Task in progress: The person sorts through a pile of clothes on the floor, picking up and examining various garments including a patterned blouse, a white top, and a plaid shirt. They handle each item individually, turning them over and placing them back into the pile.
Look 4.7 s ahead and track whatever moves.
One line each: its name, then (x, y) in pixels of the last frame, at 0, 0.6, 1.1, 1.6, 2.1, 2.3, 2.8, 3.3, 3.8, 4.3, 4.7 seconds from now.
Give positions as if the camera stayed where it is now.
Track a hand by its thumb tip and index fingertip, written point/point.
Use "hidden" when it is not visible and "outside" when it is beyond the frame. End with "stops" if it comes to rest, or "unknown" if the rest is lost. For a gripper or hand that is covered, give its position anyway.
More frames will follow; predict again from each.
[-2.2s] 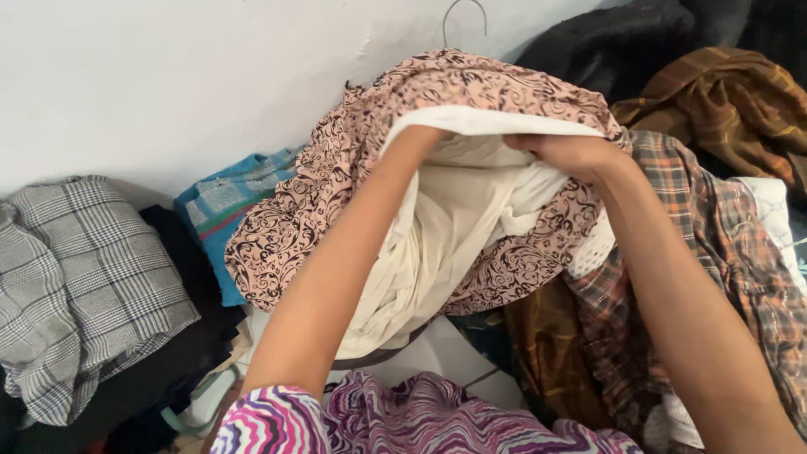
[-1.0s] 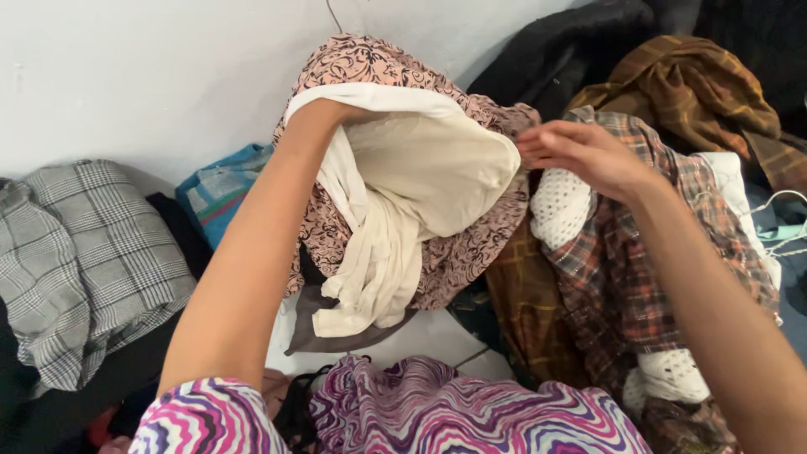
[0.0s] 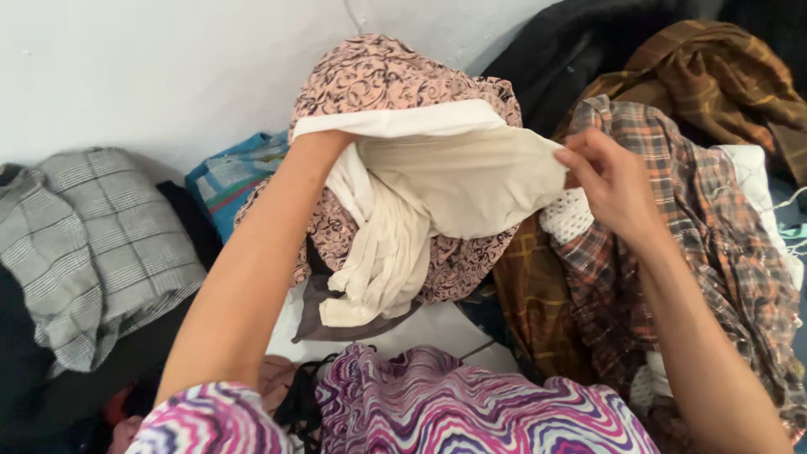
pink patterned blouse on a hanger: hidden hidden hidden hidden hidden hidden (380, 66) (349, 146) (364, 143) (410, 114) (394, 128)
cream underwear: (422, 202) (435, 193) (430, 192) (417, 187) (418, 194) (418, 202) (406, 225) (398, 241) (398, 241) (350, 260) (363, 269)
white undergarment: hidden hidden hidden hidden hidden hidden (413, 110) (395, 167) (412, 168) (405, 168) (389, 176)
right hand: (560, 153)/(565, 156) (593, 195)/(594, 199) (590, 195)/(589, 201) (534, 155)/(541, 145) (510, 159)/(522, 179) (511, 188)/(519, 205) (466, 163)/(480, 131) (429, 120)/(423, 104) (463, 125)/(457, 101) (517, 112)/(516, 101) (469, 130)/(480, 97)

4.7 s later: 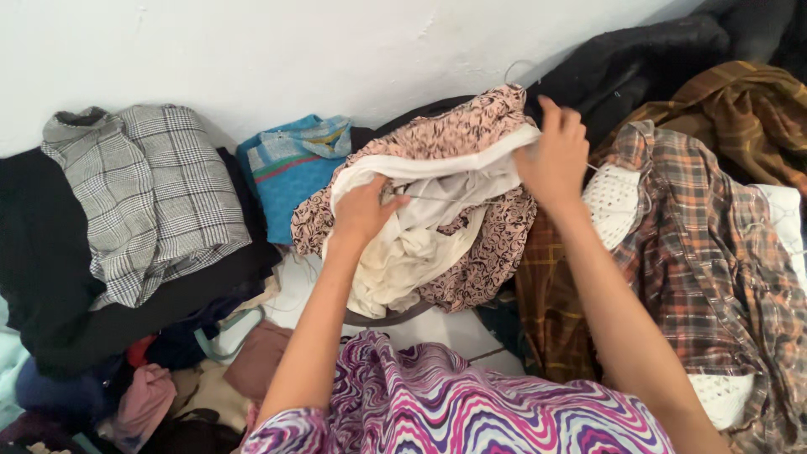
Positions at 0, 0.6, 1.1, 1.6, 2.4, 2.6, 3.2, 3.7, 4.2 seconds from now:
pink patterned blouse on a hanger: (448, 136) (470, 264) (437, 264) (478, 284) stops
cream underwear: (397, 265) (377, 261) (278, 205) (322, 236) (358, 187) (362, 177) (366, 172) (366, 160) (381, 176)
white undergarment: (435, 180) (423, 182) (373, 167) (293, 210) stops
left hand: (400, 203)/(382, 180) (360, 200)/(340, 154) (196, 139)/(207, 114) (302, 209)/(278, 163) (157, 138)/(150, 120) (141, 107)/(160, 103) (133, 81)/(167, 97) (146, 80)/(173, 82) (184, 100)/(189, 88)
right hand: (517, 146)/(532, 116) (443, 193)/(433, 182) (401, 196)/(403, 154) (313, 179)/(305, 163) outside (557, 19)/(534, 7) (564, 52)/(561, 25) (561, 42)/(536, 42) (559, 55)/(542, 52)

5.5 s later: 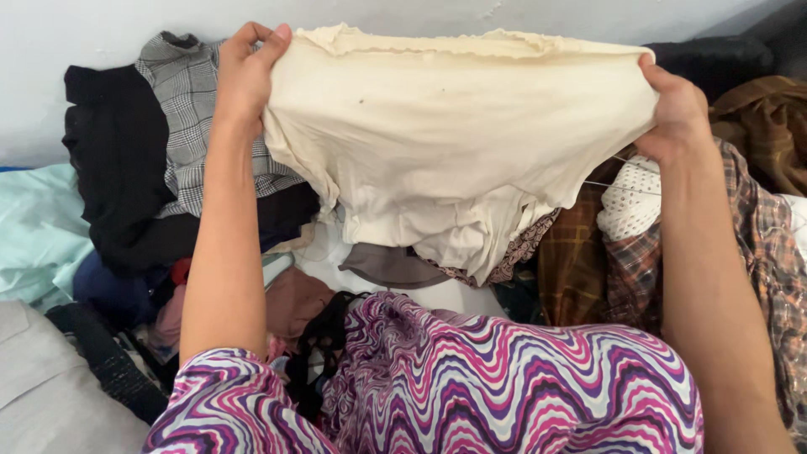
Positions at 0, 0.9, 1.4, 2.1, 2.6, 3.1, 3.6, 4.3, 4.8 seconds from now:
pink patterned blouse on a hanger: (523, 246) (523, 246) (523, 246) (523, 246) (477, 221) (480, 116) (471, 193) (480, 195) (464, 203)
cream underwear: (448, 132) (471, 179) (542, 166) (332, 245) (335, 288) stops
white undergarment: (400, 143) (400, 143) (400, 143) (400, 143) (483, 151) (517, 112) (528, 216) (490, 273) hidden
left hand: (286, 32)/(284, 52) (492, 120)/(493, 92) (475, 226)/(495, 181) (374, 185)/(356, 186) (420, 154)/(387, 126) (460, 215)/(463, 180) (521, 137)/(491, 101) (431, 112)/(422, 130) (416, 95)/(411, 106)
right hand: (647, 56)/(624, 63) (516, 139)/(507, 131) (656, 68)/(617, 59) (545, 136)/(538, 117) (570, 158)/(588, 149) (610, 109)/(607, 113) (562, 147)/(574, 127) (682, 129)/(716, 139) (571, 189)/(592, 151)

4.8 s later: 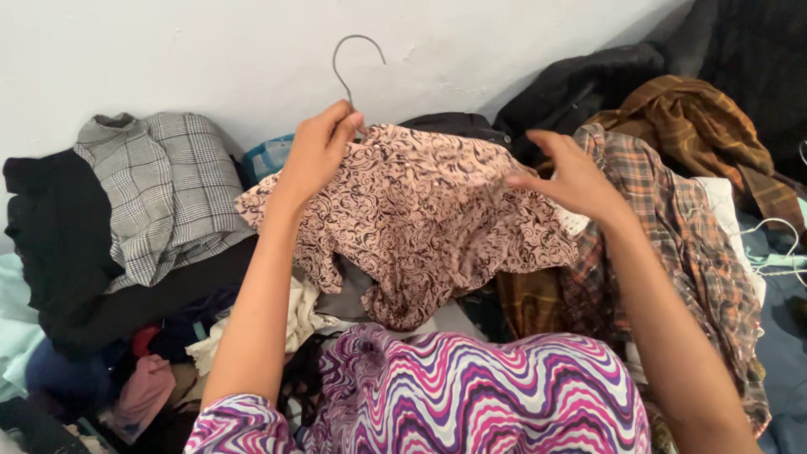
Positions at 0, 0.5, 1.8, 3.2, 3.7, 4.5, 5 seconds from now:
pink patterned blouse on a hanger: (416, 214) (427, 215) (379, 223) (362, 205) stops
white open-knit top: (574, 221) (574, 221) (574, 221) (579, 180) (571, 195) (533, 270) (534, 264)
brown and orange plaid shirt: (675, 246) (675, 246) (675, 246) (682, 263) (659, 268) (481, 221) (478, 221)
white wire hanger: hidden hidden hidden (483, 164) (477, 163) (449, 237) (444, 220)
left hand: (357, 117)/(353, 128) (328, 128)/(324, 140) (363, 72)/(351, 68) (482, 174)/(499, 184) (501, 158)/(503, 144) (454, 176)/(455, 168) (436, 196)/(426, 192)
right hand: (513, 190)/(528, 153) (534, 171)/(537, 167) (520, 188)/(534, 165) (503, 175)/(516, 172) (490, 180)/(502, 167) (525, 182)/(532, 172) (525, 180)/(538, 166)

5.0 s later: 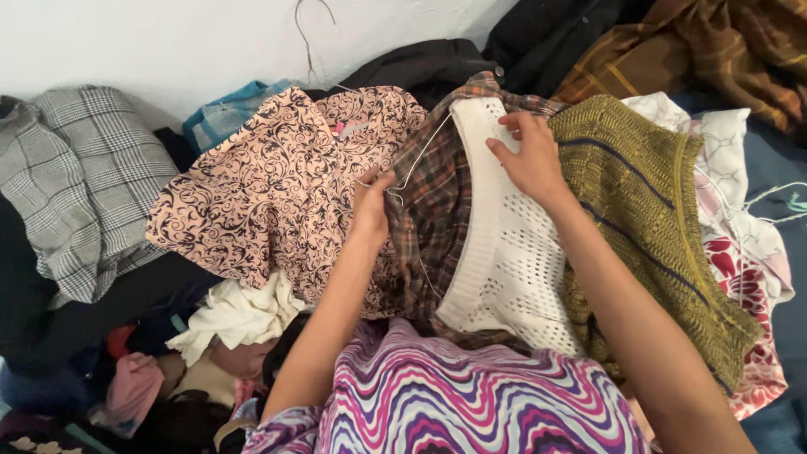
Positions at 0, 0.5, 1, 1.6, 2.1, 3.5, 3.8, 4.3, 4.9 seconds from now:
white open-knit top: (511, 240) (507, 238) (506, 249) (465, 246) (471, 244) (514, 222) (550, 206) (510, 187) (441, 190)
brown and orange plaid shirt: (435, 208) (430, 203) (435, 246) (481, 224) stops
white wire hanger: (410, 195) (403, 202) (410, 251) (316, 236) (314, 226) (342, 125) (355, 97) stops
left hand: (395, 173)/(385, 166) (411, 200)/(355, 185) (444, 169)/(428, 138) (347, 150)/(347, 134) (365, 186)/(364, 174) (372, 141)/(352, 92) (516, 241)/(501, 209) (447, 189)/(440, 178) (260, 150)/(236, 148)
right hand: (492, 142)/(506, 122) (529, 136)/(540, 120) (465, 142)/(473, 114) (403, 105)/(401, 70) (420, 110)/(434, 116) (499, 224)/(482, 216) (589, 145)/(608, 157) (538, 65)/(566, 91) (432, 40)/(450, 22)

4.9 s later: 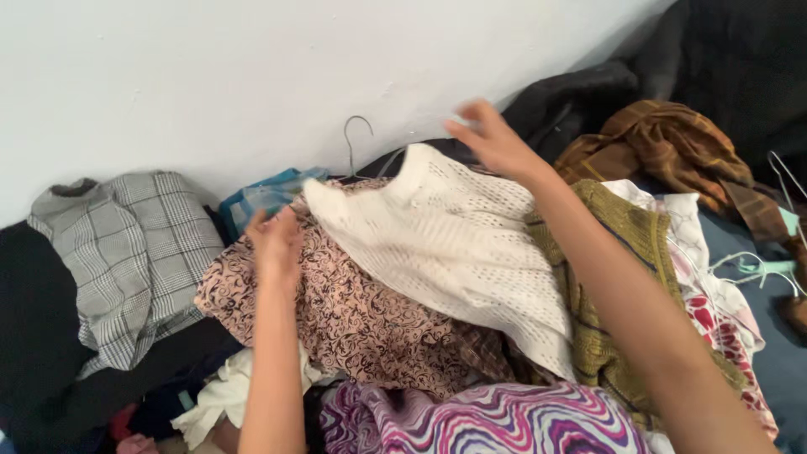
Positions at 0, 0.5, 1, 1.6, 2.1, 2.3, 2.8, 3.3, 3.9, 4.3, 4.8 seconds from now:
white open-knit top: (448, 246) (434, 241) (445, 263) (390, 248) (191, 236) (283, 225) (373, 292) (380, 291) (386, 280) (371, 253) (399, 272)
white wire hanger: (401, 154) (401, 154) (401, 154) (401, 154) (401, 154) (401, 154) (401, 154) (389, 164) (442, 141) (538, 105) (509, 273)
left hand: (291, 205)/(268, 203) (397, 259)/(368, 260) (387, 250)/(378, 244) (253, 212)/(280, 180) (92, 204)/(98, 175) (282, 227)/(223, 193) (291, 313)/(273, 271) (312, 247)/(283, 248) (331, 242)/(314, 232) (331, 146)/(303, 139) (397, 131)/(378, 125)
right hand: (445, 127)/(457, 113) (469, 198)/(479, 197) (482, 204)/(483, 217) (415, 225)/(408, 161) (344, 260)/(333, 188) (375, 228)/(363, 174) (463, 253)/(463, 240) (411, 198)/(414, 192) (398, 188)/(412, 183) (542, 98)/(538, 116) (470, 185)/(456, 197)

